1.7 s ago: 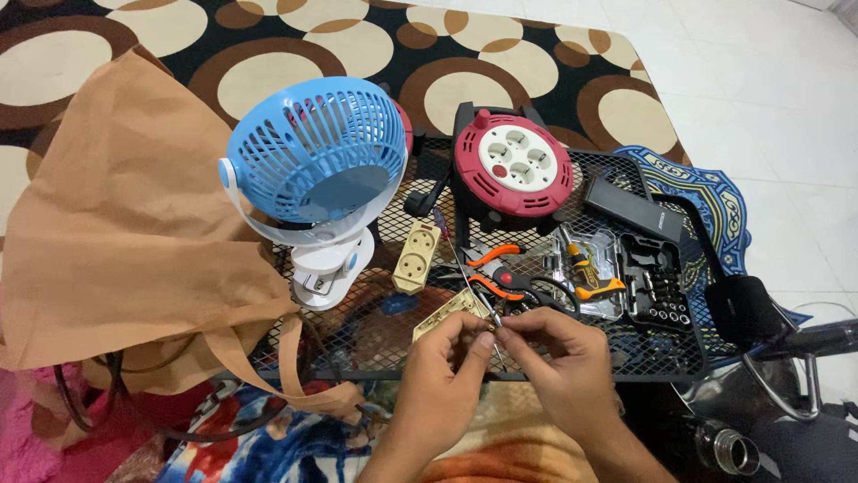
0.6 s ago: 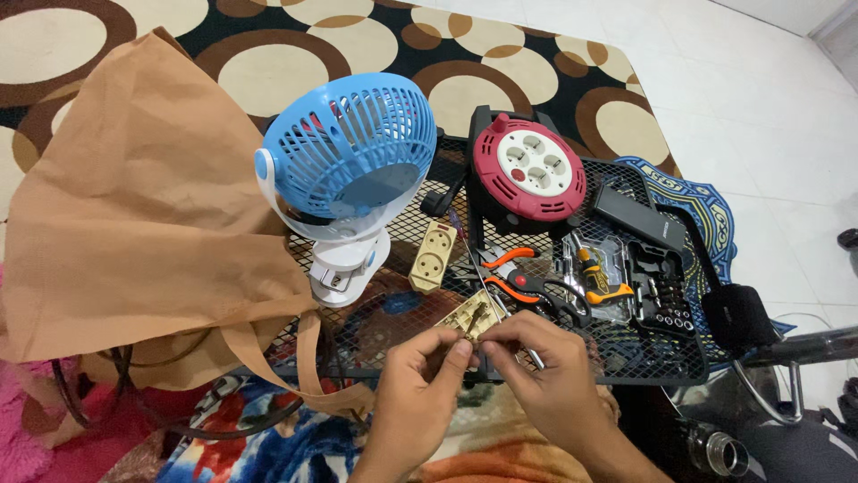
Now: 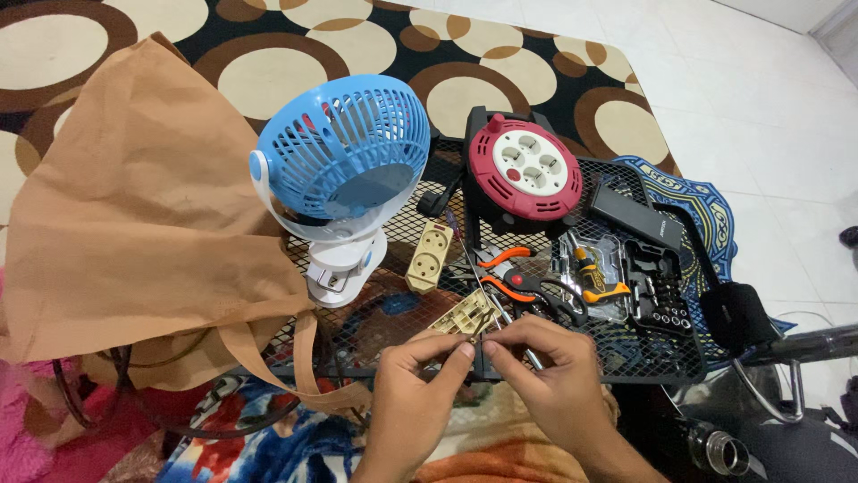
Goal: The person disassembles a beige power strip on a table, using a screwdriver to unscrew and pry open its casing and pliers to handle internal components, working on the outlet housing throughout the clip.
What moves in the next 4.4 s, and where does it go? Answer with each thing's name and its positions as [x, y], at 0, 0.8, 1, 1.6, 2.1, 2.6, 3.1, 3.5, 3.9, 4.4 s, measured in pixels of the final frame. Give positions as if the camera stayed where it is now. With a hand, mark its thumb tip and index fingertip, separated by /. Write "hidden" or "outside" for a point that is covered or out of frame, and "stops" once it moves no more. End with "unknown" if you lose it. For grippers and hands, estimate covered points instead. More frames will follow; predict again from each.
brown cable with brass terminal: [477, 343] [483, 342] [483, 342] [445, 323] [452, 321] [475, 330] [455, 330] [411, 309] [427, 301] [443, 303]
left hand: [472, 348]/[478, 343] [480, 352]/[477, 340] [480, 355]/[478, 341] [443, 328]/[443, 323] [455, 329]/[456, 326] [475, 339]/[472, 336] [453, 344]/[448, 335] [411, 323]/[411, 314] [426, 315]/[427, 310] [444, 315]/[446, 307]
right hand: [493, 351]/[492, 341] [495, 350]/[493, 345] [496, 347]/[493, 345] [505, 322]/[496, 307] [622, 310]/[620, 299] [597, 322]/[600, 301] [556, 344]/[560, 333] [526, 354]/[516, 348] [485, 346]/[479, 326] [476, 359]/[471, 336]

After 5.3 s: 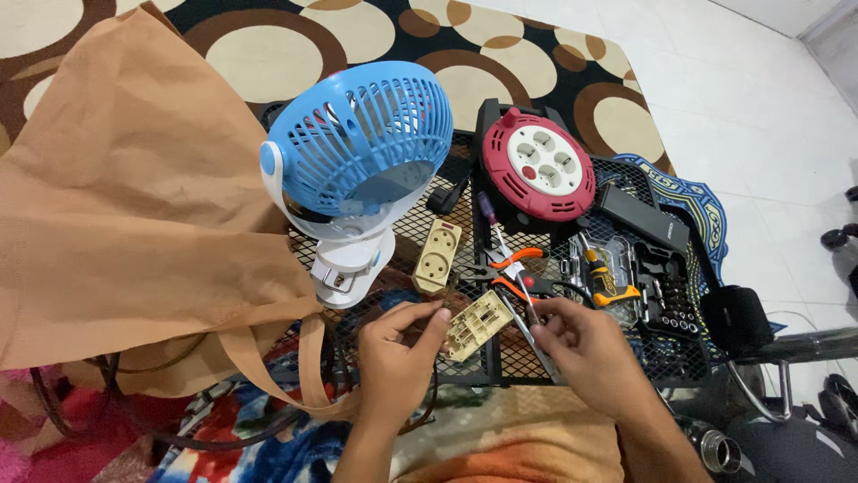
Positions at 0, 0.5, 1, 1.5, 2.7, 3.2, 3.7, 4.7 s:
long screwdriver with purple handle: [511, 262] [626, 367] [614, 366] [615, 365] [523, 275] [514, 269] stops
brown cable with brass terminal: [446, 305] [443, 305] [450, 308] [450, 308] [445, 307] [417, 307] [372, 299] [418, 305]
left hand: [446, 314]/[447, 307] [441, 314]/[444, 307] [450, 316]/[452, 310] [448, 316]/[451, 312] [445, 317]/[448, 315] [416, 318]/[420, 315] [370, 311]/[373, 307] [413, 317]/[415, 311]
right hand: [535, 333]/[533, 316] [509, 335]/[521, 340] [495, 323]/[502, 327] [496, 320]/[505, 324] [560, 315]/[566, 301] [551, 352]/[554, 314] [540, 463]/[515, 424] [434, 316]/[436, 306]

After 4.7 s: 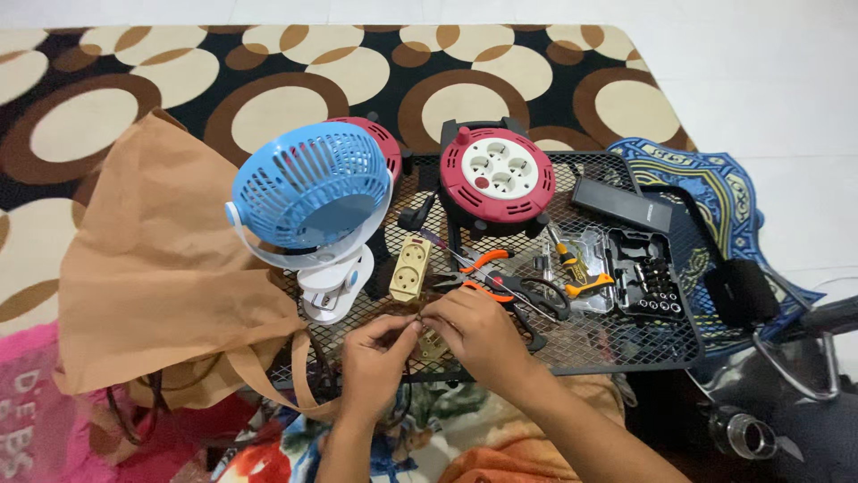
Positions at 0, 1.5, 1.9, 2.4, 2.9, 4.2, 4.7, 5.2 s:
brown cable with brass terminal: [418, 317] [465, 322] [465, 319] [465, 319] [464, 319] [455, 313] stops
slim silver metal tool: [498, 340] [498, 340] [498, 340] [498, 340] [498, 340] [498, 340] [500, 323] [474, 323]
left hand: [418, 328]/[421, 323] [456, 336]/[464, 324] [459, 327]/[465, 324] [462, 327]/[465, 323] [460, 327]/[462, 325] [452, 320]/[460, 315] stops
right hand: [429, 325]/[430, 315] [474, 323]/[473, 316] [477, 323]/[477, 316] [475, 321]/[475, 319] [475, 313]/[477, 303] [515, 325]/[520, 285] [521, 328]/[532, 318] [527, 346]/[527, 326]

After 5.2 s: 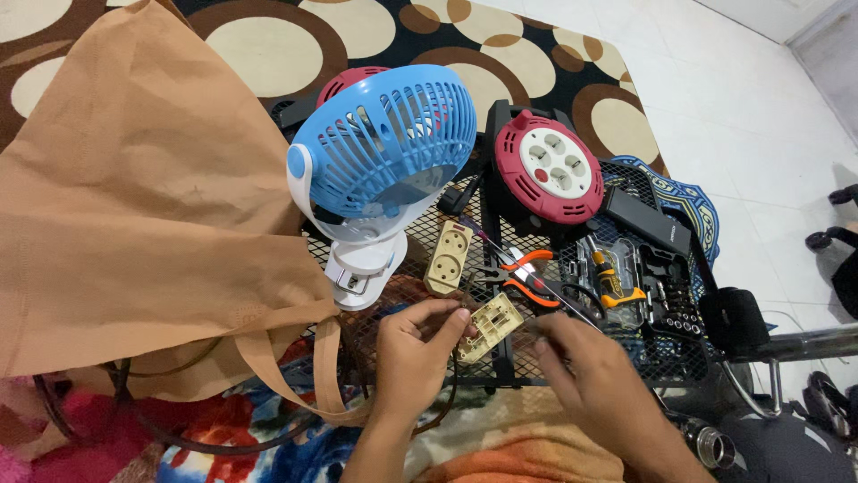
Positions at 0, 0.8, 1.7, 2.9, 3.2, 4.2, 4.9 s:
brown cable with brass terminal: [466, 306] [469, 307] [471, 310] [459, 318] [454, 319] [462, 317] [471, 321]
slim silver metal tool: [526, 326] [480, 313] [480, 315] stops
left hand: [464, 313]/[469, 310] [466, 315]/[471, 310] [469, 320]/[471, 316] [458, 328]/[453, 319] [453, 329]/[447, 321] [459, 326]/[459, 321] [468, 329]/[467, 326]
right hand: [540, 350]/[540, 330] [509, 351]/[481, 305] [506, 349]/[483, 307] [493, 345]/[476, 319] [484, 342]/[468, 318] [498, 339]/[480, 316] [502, 337]/[482, 318]

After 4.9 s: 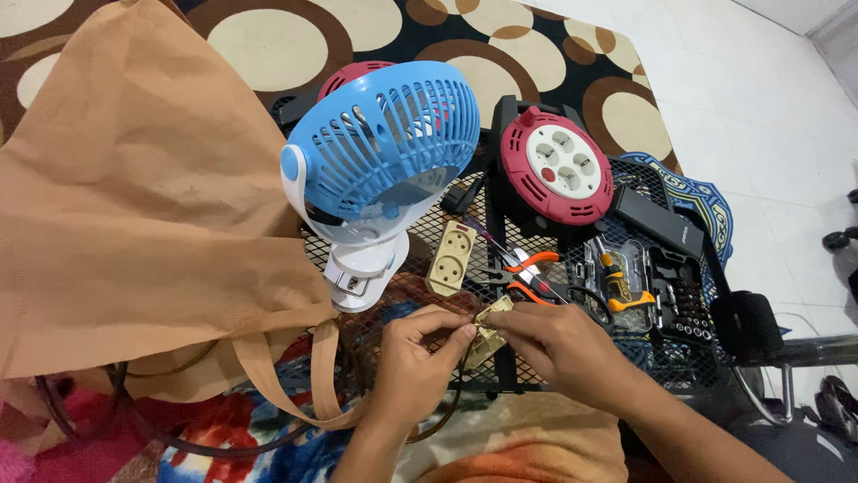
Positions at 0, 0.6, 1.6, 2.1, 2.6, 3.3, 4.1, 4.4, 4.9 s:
long screwdriver with purple handle: [531, 274] [531, 274] [531, 274] [531, 274] [526, 273] [618, 312] [601, 324] [631, 294] [478, 264]
brown cable with brass terminal: [475, 322] [468, 317] [458, 314] [440, 310] [438, 308] [459, 309] stops
slim silver metal tool: [484, 325] [481, 321] [485, 345] [488, 357] stops
left hand: [471, 330]/[471, 326] [463, 323]/[463, 324] [455, 320]/[455, 318] [439, 320]/[442, 317] [436, 318]/[440, 314] [458, 314]/[458, 314] stops
right hand: [506, 339]/[486, 319] [510, 343]/[484, 313] [539, 315]/[544, 297] [504, 304]/[520, 288] [507, 285]/[512, 271] [576, 313]/[577, 310] [550, 315]/[571, 312] [569, 309]/[574, 303] [479, 313]/[481, 311]

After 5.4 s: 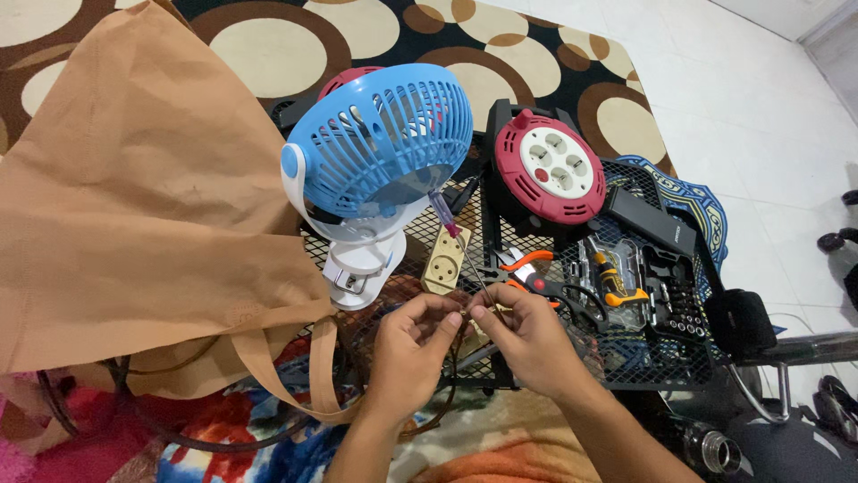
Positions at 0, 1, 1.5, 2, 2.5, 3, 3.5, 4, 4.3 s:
long screwdriver with purple handle: [471, 263] [473, 262] [465, 263] [639, 270] [597, 350] [576, 351] [583, 361] [576, 365] [582, 353]
brown cable with brass terminal: [464, 311] [463, 316] [463, 315] [461, 315] [432, 305] [423, 306] stops
left hand: [459, 315]/[462, 311] [469, 328]/[461, 318] [465, 324]/[459, 317] [462, 324]/[459, 322] [434, 318]/[432, 311] [425, 318]/[424, 311] stops
right hand: [475, 313]/[468, 315] [474, 314]/[470, 318] [475, 315]/[469, 316] [599, 307]/[574, 312] [536, 328]/[531, 338] [514, 329]/[506, 332] [511, 334]/[507, 336] [496, 333]/[491, 338] [497, 327]/[490, 329]

